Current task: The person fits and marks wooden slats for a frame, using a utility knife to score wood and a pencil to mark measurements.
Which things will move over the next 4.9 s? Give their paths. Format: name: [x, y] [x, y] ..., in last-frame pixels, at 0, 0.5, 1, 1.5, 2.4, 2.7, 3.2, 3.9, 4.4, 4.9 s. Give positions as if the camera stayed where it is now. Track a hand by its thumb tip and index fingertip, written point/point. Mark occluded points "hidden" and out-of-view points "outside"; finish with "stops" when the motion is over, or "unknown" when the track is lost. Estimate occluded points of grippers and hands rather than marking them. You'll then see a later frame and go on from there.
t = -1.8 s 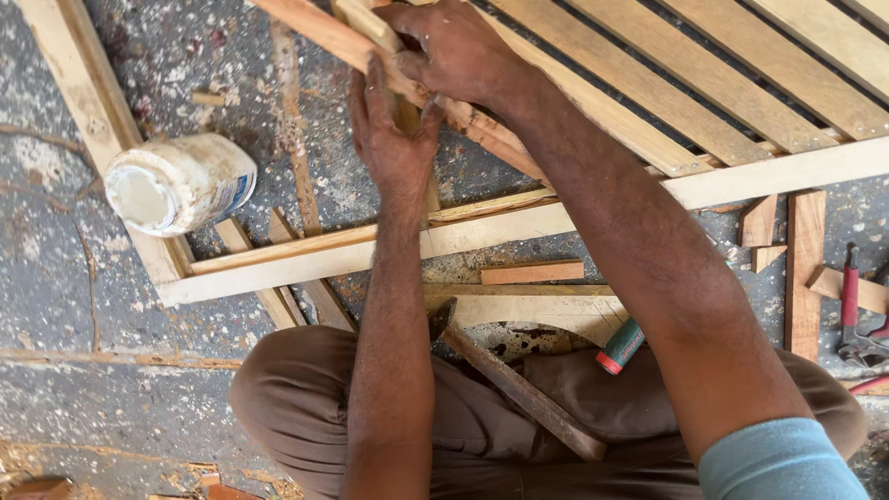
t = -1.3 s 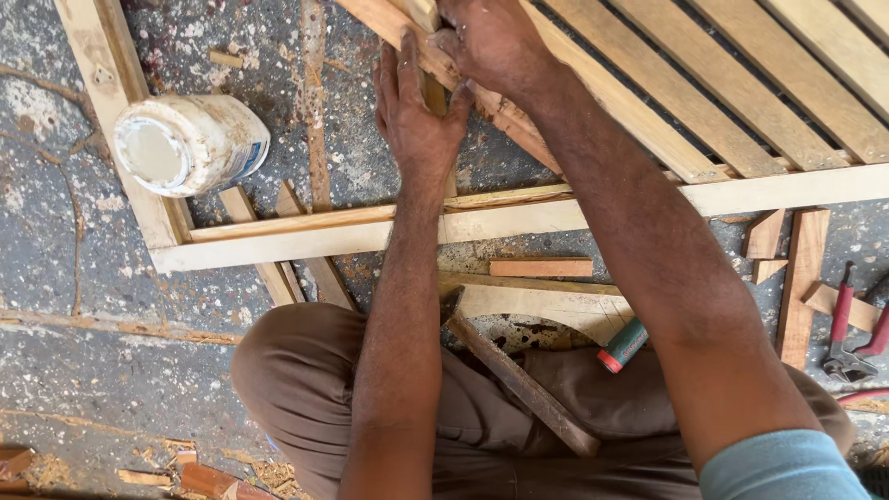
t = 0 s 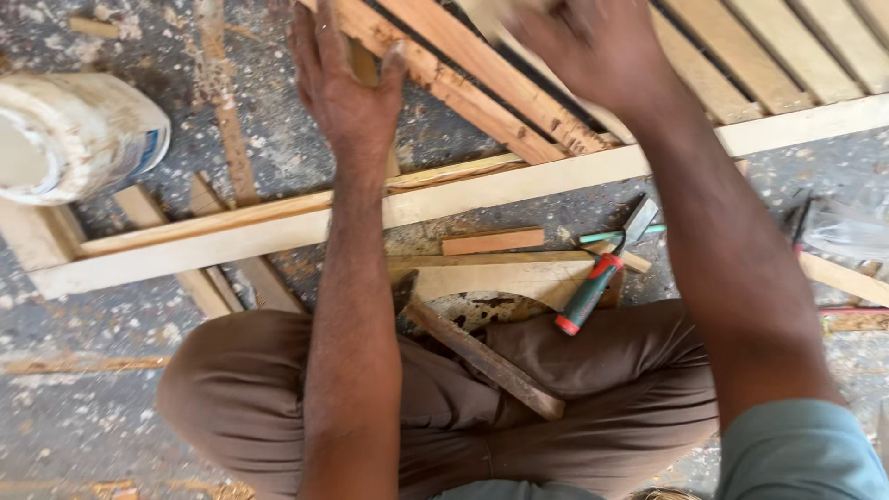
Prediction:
small pale angled wood block: [493, 17] [587, 118] [571, 127] [576, 117] [577, 118] [587, 123] [589, 127] [577, 135] stops
right hand: [546, 48]/[549, 23] [569, 142]/[579, 133] [564, 148]/[565, 114] [566, 139]/[566, 110] [568, 142]/[578, 133] [571, 149]/[580, 136] [576, 150]/[574, 124] [569, 156]/[588, 154] [567, 157]/[584, 120] [574, 158]/[602, 137]

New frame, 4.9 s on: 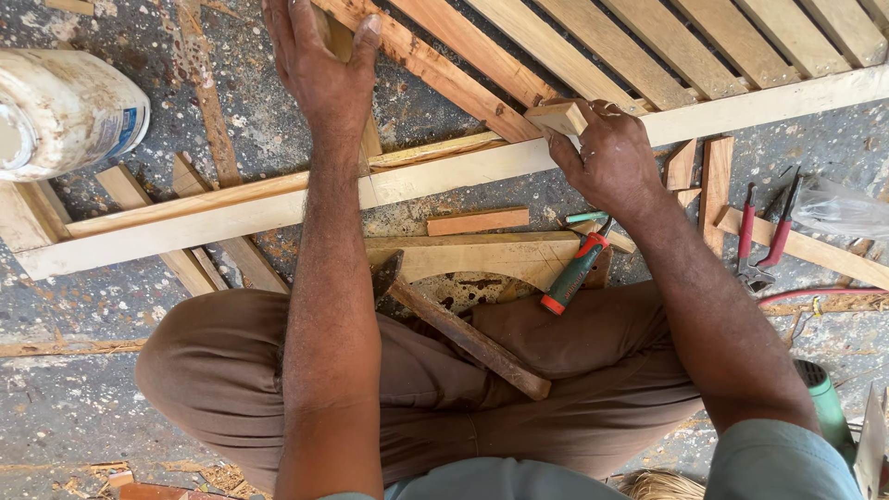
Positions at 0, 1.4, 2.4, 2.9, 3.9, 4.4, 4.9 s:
long reddish wooden slat: [390, 37] [374, 27] [347, 4] [345, 2] outside stops
small pale angled wood block: [557, 118] [551, 118] outside outside outside outside outside
left hand: [373, 27]/outside [376, 24]/outside [377, 20]/outside [380, 21]/outside [332, 26]/outside stops
right hand: [551, 137]/[578, 115] [547, 140]/[537, 101] outside outside outside outside outside

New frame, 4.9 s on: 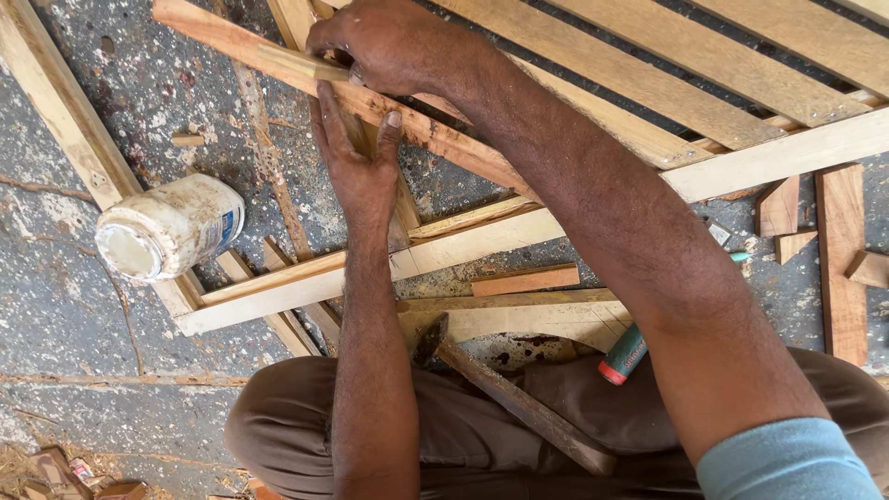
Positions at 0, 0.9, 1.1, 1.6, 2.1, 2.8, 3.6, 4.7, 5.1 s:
long reddish wooden slat: [354, 97] [360, 100] [360, 98] [365, 103] [401, 126] [450, 139] [450, 140] [445, 137] [402, 122]
small pale angled wood block: [304, 64] [310, 66] [313, 66] [309, 68] [414, 86] [618, 190] [617, 195] [603, 215] [596, 201]
left hand: [396, 121]/[321, 84] [402, 121]/[328, 86] [405, 123]/[327, 86] [409, 125]/[330, 88] [421, 133]/[344, 102] [430, 139]/[359, 112] [431, 137]/[365, 114] [427, 132]/[355, 111] [415, 134]/[342, 104]
right hand: [345, 60]/[317, 44] [339, 62]/[325, 50] [344, 63]/[325, 50] [348, 84]/[315, 47] [444, 113]/[453, 92] [628, 223]/[619, 181] [619, 223]/[642, 188] [619, 218]/[576, 185] [623, 186]/[573, 154]

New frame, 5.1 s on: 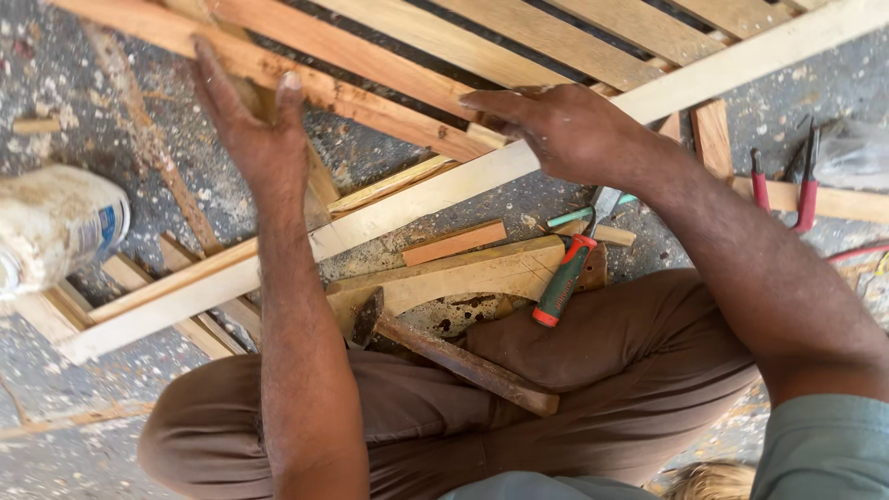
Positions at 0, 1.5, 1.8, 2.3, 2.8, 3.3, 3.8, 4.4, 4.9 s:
long reddish wooden slat: [278, 74] [337, 73] [332, 72] [325, 40] [319, 42] [291, 31] stops
small pale angled wood block: [488, 136] [738, 197] [728, 200] [733, 196] stops
teal pencil: [590, 210] [590, 210] [590, 210] [624, 219] [750, 180] [315, 26] stops
left hand: [295, 87]/[198, 51] [311, 68]/[219, 43] [314, 77]/[219, 42] [336, 49]/[241, 24] [332, 41]/[240, 20] [339, 46]/[228, 19] stops
right hand: [511, 121]/[461, 91] [714, 253]/[758, 213] [700, 242]/[704, 226] [677, 224]/[675, 204] [671, 178]/[681, 185] [273, 44]/[268, 31] [281, 42]/[268, 27] stops

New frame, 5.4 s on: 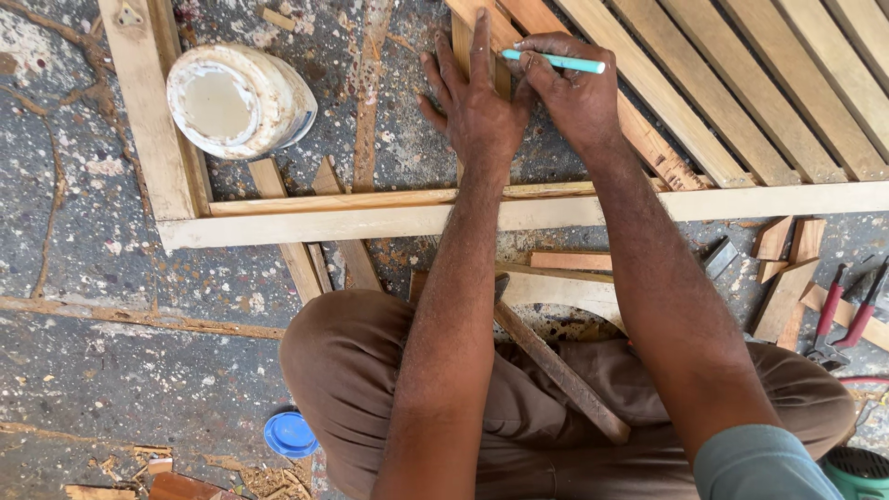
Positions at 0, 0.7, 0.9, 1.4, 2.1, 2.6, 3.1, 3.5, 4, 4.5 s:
long reddish wooden slat: [515, 51] [516, 47] [514, 47] [499, 48] [501, 36] [494, 36] [495, 34] [497, 38] [508, 47] [526, 122]
teal pencil: [554, 61] [554, 58] [570, 58] [563, 66] [548, 69] [568, 83] [572, 84] [571, 83] [588, 96] [585, 181]
left hand: [536, 80]/[480, 19] [539, 76]/[481, 13] [539, 74]/[481, 14] [535, 93]/[481, 29] [530, 93]/[486, 20] [552, 100]/[500, 36] [554, 96]/[500, 36] [554, 97]/[498, 35] [560, 93]/[498, 36] [544, 153]/[466, 111]
right hand: [524, 57]/[521, 42] [528, 55]/[524, 41] [547, 45]/[538, 29] [546, 40]/[543, 27] [537, 34]/[541, 19] [547, 58]/[553, 33] [544, 64]/[552, 41] [544, 63]/[551, 39] [567, 77]/[565, 54] [575, 191]/[586, 160]

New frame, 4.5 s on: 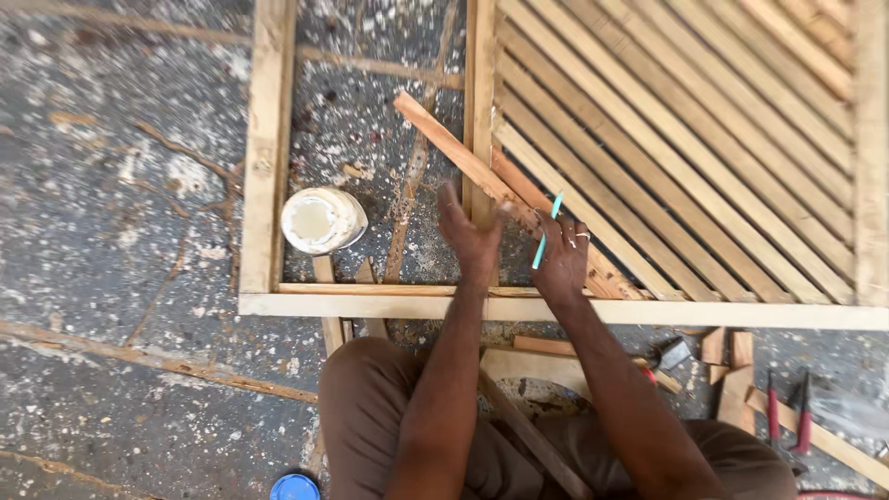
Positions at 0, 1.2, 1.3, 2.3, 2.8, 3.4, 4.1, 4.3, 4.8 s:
long reddish wooden slat: [495, 187] outside outside outside [501, 499] [505, 496] outside stops
small pale angled wood block: [733, 396] [733, 396] [733, 396] [571, 457] [501, 483] [500, 479] [503, 488] stops
teal pencil: [547, 231] outside outside [739, 376] outside outside stops
left hand: [511, 209]/[451, 183] [532, 498]/[571, 465] outside/[541, 490] outside outside outside stops
right hand: [538, 236]/[542, 212] outside outside [695, 377]/[723, 364] outside outside outside outside outside

